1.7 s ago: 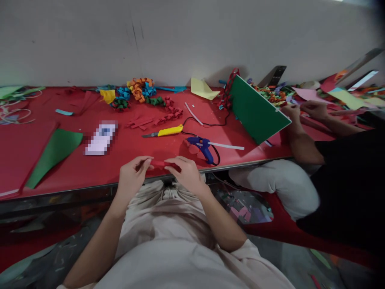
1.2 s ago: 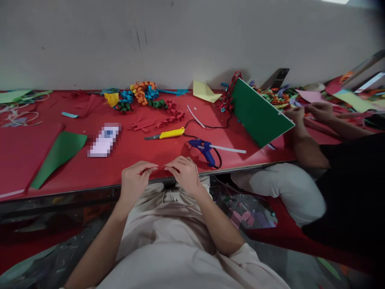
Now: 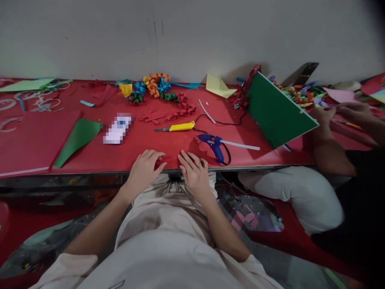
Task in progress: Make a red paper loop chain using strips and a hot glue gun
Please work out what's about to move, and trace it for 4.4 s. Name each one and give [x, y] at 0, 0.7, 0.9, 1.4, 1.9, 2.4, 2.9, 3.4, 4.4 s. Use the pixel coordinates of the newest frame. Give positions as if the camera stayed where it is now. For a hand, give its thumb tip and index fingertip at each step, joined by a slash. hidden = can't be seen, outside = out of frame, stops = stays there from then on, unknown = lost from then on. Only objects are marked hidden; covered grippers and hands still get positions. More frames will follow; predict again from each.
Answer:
left hand: [163, 163]/[163, 159] [151, 116]/[151, 114] [152, 119]/[151, 117] [152, 121]/[150, 119] [138, 109]/[141, 108] [153, 150]/[154, 148] [162, 152]/[163, 151] [155, 120]/[155, 119] [166, 139]/[161, 140]
right hand: [182, 167]/[178, 156] [187, 167]/[183, 156] [187, 167]/[183, 157] [187, 167]/[182, 159] [186, 166]/[181, 158] [164, 154]/[162, 151] [170, 155]/[164, 151] [175, 150]/[171, 142] [162, 143]/[159, 144]

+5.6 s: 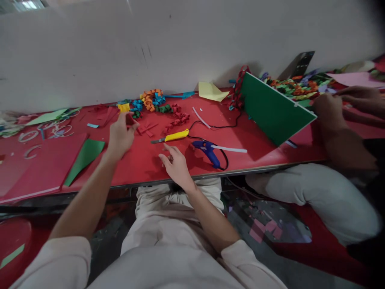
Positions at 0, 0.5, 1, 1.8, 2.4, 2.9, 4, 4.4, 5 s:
blue hot glue gun: [206, 150] [206, 150] [206, 150] [205, 149] [232, 139] stops
red paper strip: [133, 122] hidden hidden [144, 117] [136, 155] [173, 172] [158, 165] [157, 168] [162, 174]
left hand: [140, 124]/[134, 115] [153, 128]/[151, 126] [149, 123]/[149, 119] [149, 121]/[145, 116] [141, 158]/[138, 156] [163, 170]/[165, 168] [158, 164]/[163, 161] [159, 168]/[164, 168] [161, 172]/[164, 180]
right hand: [160, 154]/[161, 144] [161, 155]/[158, 149] [160, 155]/[157, 151] [206, 158]/[212, 150] [241, 142]/[239, 139] [180, 175]/[180, 169] [157, 171]/[164, 160] [161, 167]/[167, 162] [165, 177]/[161, 165]

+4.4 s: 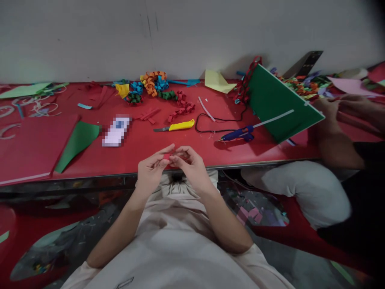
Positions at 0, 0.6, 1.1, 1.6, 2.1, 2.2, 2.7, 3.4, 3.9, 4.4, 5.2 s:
red paper loop chain: [183, 106] [183, 106] [183, 106] [183, 106] [183, 106] [183, 106] [181, 106] [178, 115] [170, 119] [171, 122] [171, 124]
red paper strip: [167, 157] [172, 164] [185, 162] [180, 157] [204, 141] [203, 137] [200, 132] [185, 140] [176, 145] [170, 149] [163, 152]
left hand: [170, 157]/[174, 158] [170, 162]/[172, 170] [181, 166]/[182, 166] [179, 163]/[179, 160] [173, 121]/[169, 112] [172, 120]/[170, 112] [170, 119]/[169, 112] [172, 142]/[171, 133] [169, 151]/[168, 146] [168, 153]/[168, 146] [162, 153]/[161, 147]
right hand: [172, 157]/[177, 152] [176, 167]/[171, 155] [185, 164]/[184, 164] [188, 165]/[187, 153] [197, 140]/[198, 139] [196, 136]/[197, 136] [195, 133]/[196, 131] [182, 141]/[182, 138] [175, 146]/[172, 137] [178, 153]/[172, 150] [241, 143]/[250, 132]

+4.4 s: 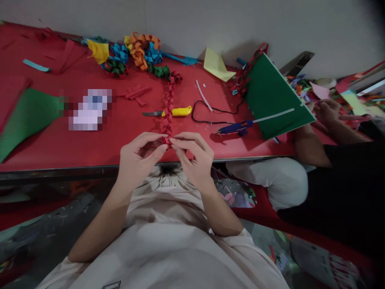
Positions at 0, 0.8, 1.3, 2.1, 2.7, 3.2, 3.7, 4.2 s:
blue hot glue gun: [236, 128] [236, 129] [230, 135] [210, 155] [210, 156] [213, 156] [216, 157] [239, 133]
red paper loop chain: [169, 107] [176, 111] [162, 115] [155, 119] [157, 118] [165, 111] [166, 114] [179, 110]
red paper strip: [167, 141] [159, 144] [161, 149] [158, 153] [160, 153] [163, 152] [166, 153] [162, 148]
left hand: [165, 146]/[164, 137] [158, 146]/[157, 138] [160, 155]/[161, 146] [162, 160]/[162, 150] [162, 158]/[162, 149] [164, 158]/[166, 148] [168, 156]/[169, 149] [158, 152]/[161, 144]
right hand: [177, 146]/[170, 143] [237, 138]/[246, 127] unknown

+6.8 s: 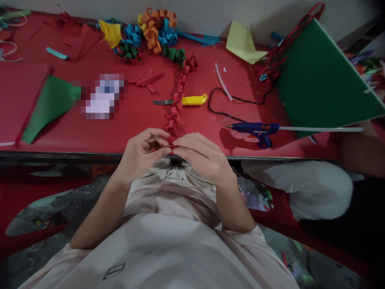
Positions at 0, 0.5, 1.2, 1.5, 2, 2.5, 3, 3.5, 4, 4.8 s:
red paper loop chain: [178, 99] [178, 100] [178, 102] [177, 100] [178, 99] [182, 86] [176, 98] [174, 97] [178, 90] [192, 92]
red paper strip: [171, 146] [171, 149] [178, 144] [177, 141] [177, 143] [183, 148] [190, 147] [195, 144] [193, 124] [190, 130]
left hand: [175, 154]/[169, 137] [175, 156]/[164, 143] [178, 150]/[166, 142] [178, 147]/[165, 143] [173, 152]/[170, 147] [178, 149]/[188, 139] [176, 141]/[184, 131] [171, 133]/[177, 121] [169, 117]/[176, 111] [127, 89]/[133, 88]
right hand: [180, 156]/[171, 157] [179, 160]/[172, 158] [189, 143]/[184, 136] [182, 148]/[181, 146] [180, 149]/[180, 149] [181, 154]/[183, 154] [187, 152]/[186, 155] [191, 146]/[197, 153] [195, 121]/[204, 129] [193, 129]/[191, 135]

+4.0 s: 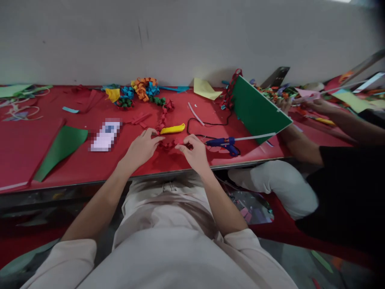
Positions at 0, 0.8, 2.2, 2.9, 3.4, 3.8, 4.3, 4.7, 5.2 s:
red paper loop chain: [162, 125] [173, 124] [174, 122] [174, 122] [174, 122] [174, 122] [173, 123] [171, 127] [171, 127]
red paper strip: [176, 145] [176, 151] hidden [173, 147] [173, 147] [173, 147] [173, 144] [180, 153] [175, 150]
red paper strip: hidden [133, 124] [166, 149] [167, 164] [177, 158] [179, 167] [189, 153] [190, 159] [173, 151]
left hand: [159, 143]/[163, 138] [125, 128]/[130, 126] [164, 155]/[163, 147] [166, 163]/[170, 155] [168, 165]/[170, 157] [171, 167]/[175, 165] [177, 148]/[172, 146] [181, 154]/[174, 159] [175, 153]/[174, 148]
right hand: [176, 143]/[183, 148] [178, 150]/[177, 155] [180, 141]/[178, 144] [182, 145]/[183, 146] [188, 155]/[187, 154] [187, 170]/[183, 170] [198, 161]/[195, 158] [189, 160]/[187, 157] [179, 154]/[183, 151]

